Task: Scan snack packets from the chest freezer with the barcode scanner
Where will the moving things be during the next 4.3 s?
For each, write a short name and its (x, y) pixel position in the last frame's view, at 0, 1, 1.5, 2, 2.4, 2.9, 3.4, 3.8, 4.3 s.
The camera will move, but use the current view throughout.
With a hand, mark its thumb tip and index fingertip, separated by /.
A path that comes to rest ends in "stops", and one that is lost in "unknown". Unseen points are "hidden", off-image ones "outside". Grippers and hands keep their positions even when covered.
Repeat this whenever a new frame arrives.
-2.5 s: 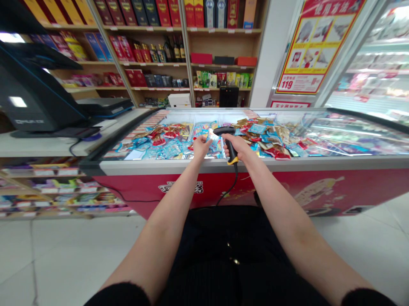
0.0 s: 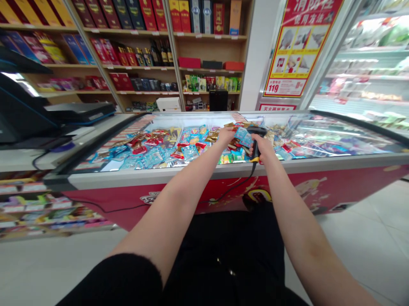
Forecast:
black and yellow barcode scanner: (257, 140) (242, 143) (227, 146) (215, 147) (209, 146) (208, 147) (209, 147) (210, 147) (229, 141)
light blue snack packet: hidden hidden (191, 153) (188, 151) (184, 138) (184, 136) (185, 136) (185, 136) (206, 140)
right hand: (251, 135)/(253, 138) (238, 139)/(240, 143) (222, 142)/(224, 146) (209, 144)/(212, 148) (202, 145)/(206, 148) (201, 145)/(205, 150) (202, 145)/(207, 150) (203, 145)/(207, 149) (223, 138)/(226, 142)

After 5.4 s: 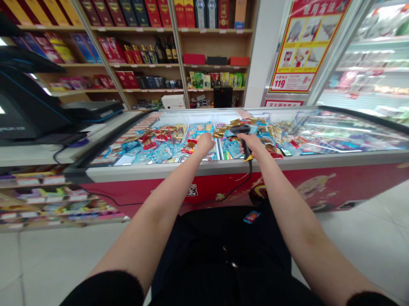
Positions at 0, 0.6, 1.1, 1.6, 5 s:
black and yellow barcode scanner: (243, 139) (220, 143) (217, 145) (214, 145) (250, 135)
red and gold snack packet: hidden (205, 144) (197, 140) (195, 136) (233, 133)
left hand: (213, 144)/(212, 141) (204, 152)/(199, 148) (198, 144)/(194, 142) (196, 141)/(192, 138) (230, 135)/(229, 135)
right hand: (237, 136)/(239, 139) (213, 142)/(217, 145) (210, 143)/(213, 145) (208, 144)/(211, 146) (244, 131)/(246, 135)

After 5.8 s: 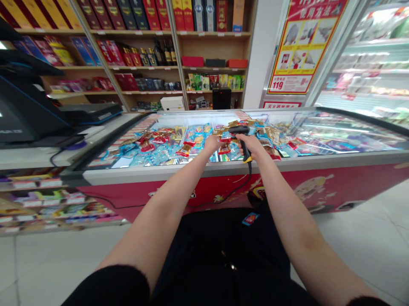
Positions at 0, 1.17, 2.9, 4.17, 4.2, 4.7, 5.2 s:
black and yellow barcode scanner: (243, 139) (208, 149) (226, 147) (237, 143) (236, 143) (212, 149) (206, 151)
red and gold snack packet: (187, 149) (191, 144) (206, 135) (222, 142) (222, 145) hidden hidden
left hand: (222, 144)/(222, 143) (189, 141)/(186, 142) (206, 135)/(202, 135) (214, 141)/(213, 139) (214, 141)/(213, 139) (185, 152)/(180, 144) (191, 150)/(178, 146)
right hand: (236, 136)/(238, 140) (198, 147)/(203, 150) (218, 144)/(222, 148) (230, 139)/(232, 143) (228, 140)/(231, 143) (204, 147)/(209, 150) (198, 149)/(201, 153)

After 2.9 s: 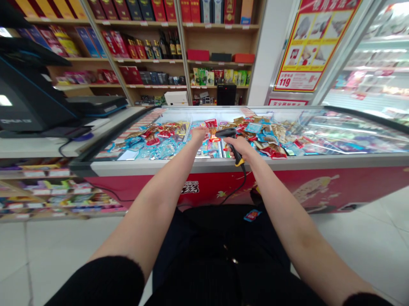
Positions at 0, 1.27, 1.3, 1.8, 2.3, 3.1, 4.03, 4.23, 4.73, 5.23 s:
black and yellow barcode scanner: (232, 143) (243, 139) (242, 139) (218, 144) (211, 146) (215, 145) (232, 141) (243, 137) (256, 137) (242, 140)
red and gold snack packet: (212, 130) (228, 138) (228, 141) hidden hidden hidden hidden hidden hidden hidden
light blue snack packet: hidden hidden hidden hidden (189, 150) (193, 134) (210, 134) (220, 134) (238, 133) (235, 134)
left hand: (211, 130)/(207, 130) (219, 137)/(218, 135) (219, 137)/(218, 135) (189, 147)/(185, 138) (195, 145)/(183, 141) (195, 132)/(189, 132) (208, 134)/(203, 133) (217, 133)/(214, 131) (233, 137)/(233, 130) (217, 136)/(216, 131)
right hand: (224, 140)/(228, 144) (236, 135)/(238, 139) (234, 136)/(237, 140) (210, 142)/(214, 145) (204, 144)/(207, 148) (207, 142)/(212, 146) (225, 138)/(228, 142) (237, 134)/(239, 138) (250, 132)/(252, 137) (235, 136)/(238, 140)

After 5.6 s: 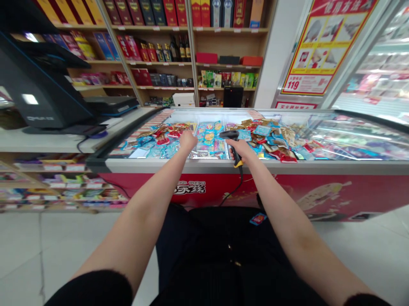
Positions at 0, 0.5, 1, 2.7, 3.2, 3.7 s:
black and yellow barcode scanner: (233, 144) (217, 147) (219, 146) (228, 140) (232, 139) (240, 137)
light blue snack packet: hidden (180, 149) (197, 147) (214, 141) (216, 140) (229, 142)
left hand: (195, 139)/(194, 133) (177, 145)/(176, 144) (198, 146)/(196, 143) (213, 139)/(208, 138) (216, 138)/(211, 138) (228, 142)/(223, 141)
right hand: (226, 141)/(229, 145) (209, 144)/(213, 147) (211, 144)/(214, 147) (222, 136)/(225, 140) (225, 136)/(228, 140) (234, 134)/(236, 139)

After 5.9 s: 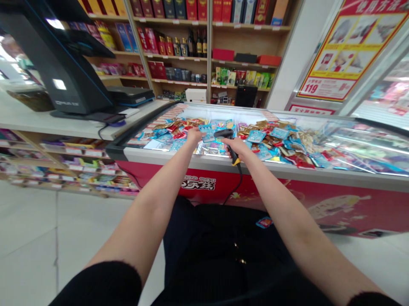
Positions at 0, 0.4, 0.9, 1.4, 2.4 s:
black and yellow barcode scanner: (229, 143) (230, 143) (232, 143) (237, 144) (266, 143)
light blue snack packet: hidden (208, 131) (211, 131) (214, 130) (245, 135)
right hand: (222, 141)/(225, 145) (222, 143)/(227, 145) (225, 143)/(229, 145) (229, 142)/(233, 145) (259, 139)/(262, 143)

